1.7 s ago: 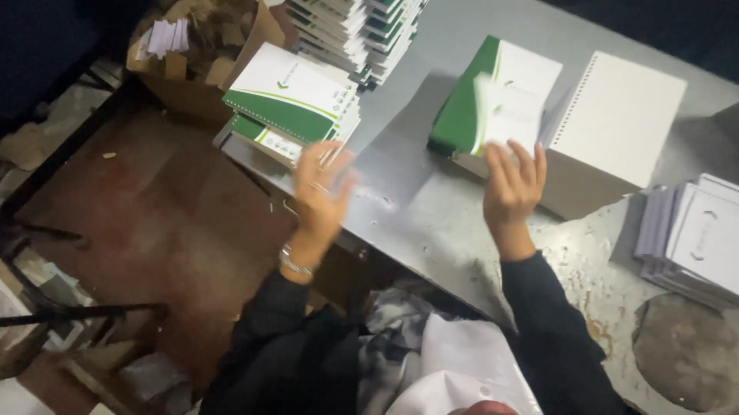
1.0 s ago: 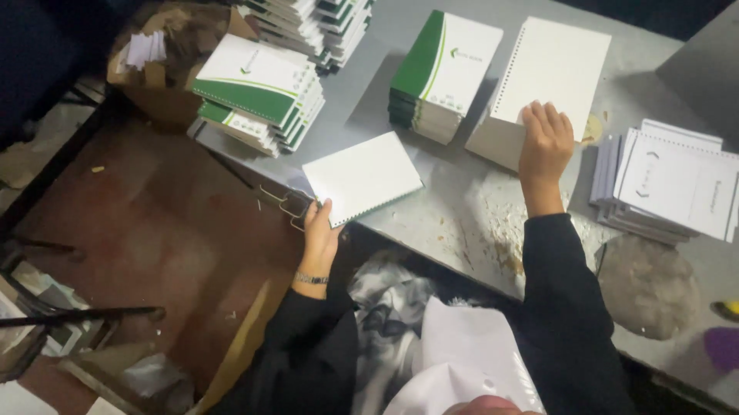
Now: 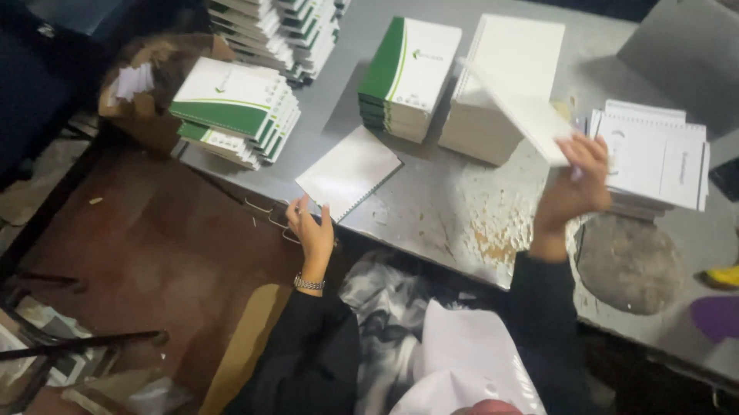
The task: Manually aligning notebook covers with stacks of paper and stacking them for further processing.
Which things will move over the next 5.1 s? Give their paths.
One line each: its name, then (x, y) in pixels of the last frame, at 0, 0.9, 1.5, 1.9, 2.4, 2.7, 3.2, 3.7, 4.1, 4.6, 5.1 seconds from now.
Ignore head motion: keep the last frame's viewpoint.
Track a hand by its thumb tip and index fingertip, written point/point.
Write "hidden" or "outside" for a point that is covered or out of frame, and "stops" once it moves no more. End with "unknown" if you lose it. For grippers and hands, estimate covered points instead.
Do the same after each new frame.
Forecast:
white punched back cover: (520, 113) (461, 238) (464, 232) (463, 232) (454, 239) (448, 239) (449, 235) (449, 235) (462, 237) (467, 258) (467, 258)
bundle of printed punched pages: (652, 159) (647, 163) (648, 162) (646, 159) (644, 155) (571, 213) (434, 322) (438, 296) (384, 256) (433, 292) (459, 230)
left hand: (327, 209)/(311, 197) (412, 235)/(414, 232) (415, 235)/(417, 232) (415, 235)/(415, 231) (406, 242)/(406, 238) (405, 253)/(396, 242) (427, 265)/(455, 310) (389, 271)/(398, 256) (348, 256)/(349, 232) (398, 283)/(394, 267) (425, 229)/(417, 211)
right hand: (563, 150)/(555, 150) (610, 173)/(635, 156) (596, 191)/(603, 170) (596, 183)/(600, 172) (673, 146)/(664, 148) unknown

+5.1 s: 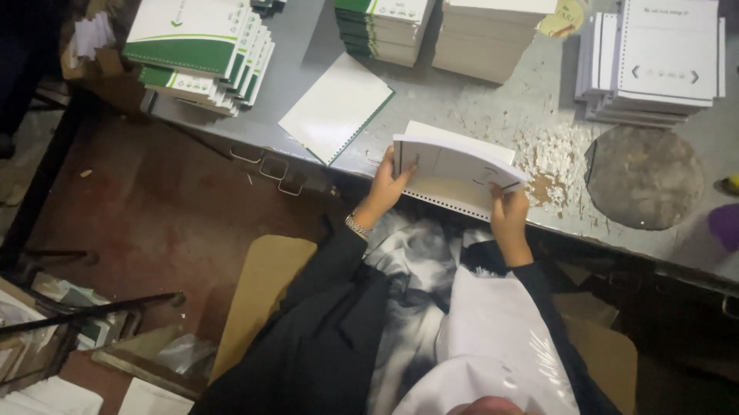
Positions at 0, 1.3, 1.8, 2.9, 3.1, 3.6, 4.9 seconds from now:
right hand: (497, 187)/(501, 178) (502, 184)/(507, 168) (506, 186)/(506, 173) (502, 187)/(518, 176) (501, 193)/(514, 183) stops

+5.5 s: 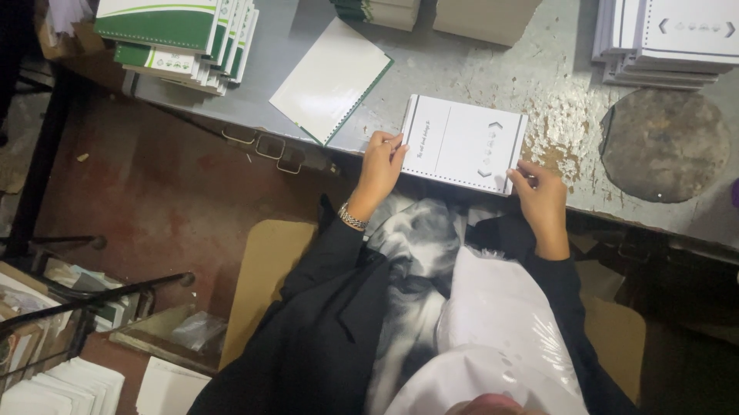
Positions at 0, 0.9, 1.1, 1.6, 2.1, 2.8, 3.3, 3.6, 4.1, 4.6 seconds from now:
green and white notebook cover: (330, 81) (330, 81) (330, 81) (330, 81) (330, 81) (330, 81) (313, 95) (310, 109) (275, 102) (437, 142)
left hand: (406, 146)/(401, 136) (403, 178)/(398, 154) (404, 179)/(398, 154) (403, 177)/(397, 155) (402, 179)/(397, 157) (364, 175)/(328, 114) (329, 156)/(315, 124) (309, 155)/(314, 126) (308, 159)/(283, 148) (419, 190)/(410, 171)
right hand: (511, 171)/(520, 163) (498, 200)/(516, 179) (498, 199)/(517, 177) (498, 197)/(514, 176) (499, 201)/(518, 175) (506, 198)/(541, 164) (554, 193)/(555, 178) (533, 192)/(524, 183) (478, 205)/(480, 184) (490, 192)/(511, 166)

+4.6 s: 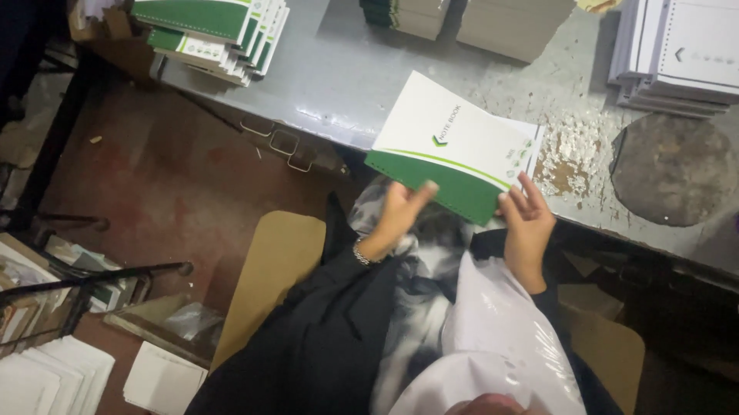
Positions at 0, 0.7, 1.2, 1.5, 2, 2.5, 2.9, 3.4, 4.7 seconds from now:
green and white notebook cover: (453, 148) (482, 146) (479, 149) (480, 151) (481, 151) (482, 152) (483, 153) (480, 150) (438, 190)
left hand: (431, 193)/(423, 175) (423, 150)/(418, 141) (422, 152)/(418, 141) (423, 154)/(419, 144) (422, 154)/(419, 145) (423, 154)/(419, 146) (423, 154)/(420, 146) (410, 151)/(398, 142) (387, 203)/(385, 203)
right hand: (502, 198)/(524, 175) (513, 166)/(542, 147) (511, 169)/(540, 150) (512, 171)/(541, 150) (512, 169)/(542, 151) (520, 171)/(544, 153) (522, 169)/(543, 152) (537, 168)/(567, 146) (497, 214)/(486, 219)

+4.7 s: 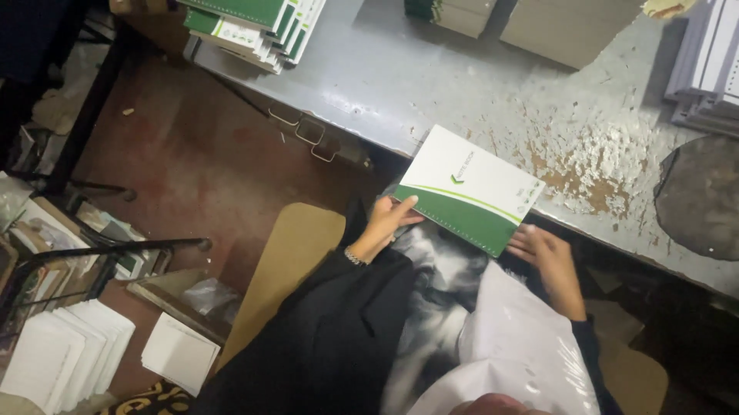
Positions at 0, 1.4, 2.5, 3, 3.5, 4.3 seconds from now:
green and white notebook cover: (468, 191) (267, 68) outside outside stops
green and white notebook cover: hidden outside outside outside (389, 67) (383, 97)
white punched back cover: hidden outside outside outside outside (520, 166)
left hand: (412, 199)/(410, 199) (161, 63)/(198, 60) (200, 33)/(207, 41) (176, 34)/(160, 28) (363, 98)/(357, 91) (377, 152)/(373, 172)
right hand: (529, 224)/(516, 227) (293, 62)/(295, 62) outside outside outside (610, 186)/(586, 185)

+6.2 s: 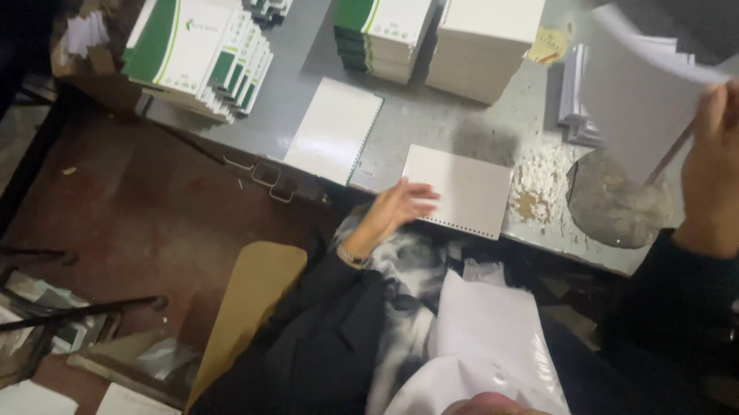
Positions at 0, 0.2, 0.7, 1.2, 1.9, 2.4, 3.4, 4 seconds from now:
bundle of printed punched pages: (652, 92) (482, 205) (430, 213) (470, 185) (461, 187) (459, 190) (454, 192) (453, 193)
left hand: (407, 179)/(436, 192) (403, 175)/(445, 200) (383, 205)/(390, 190) (416, 181)/(425, 164) (417, 185)/(407, 170) (415, 187)/(404, 171) (411, 183)/(404, 172) (415, 221)/(403, 181)
right hand: (703, 112)/(699, 107) (559, 226)/(547, 218) (528, 239)/(508, 210) (511, 214)/(515, 201) (507, 211)/(514, 202) (501, 215)/(511, 206) (502, 211)/(508, 208) (485, 240)/(513, 207)

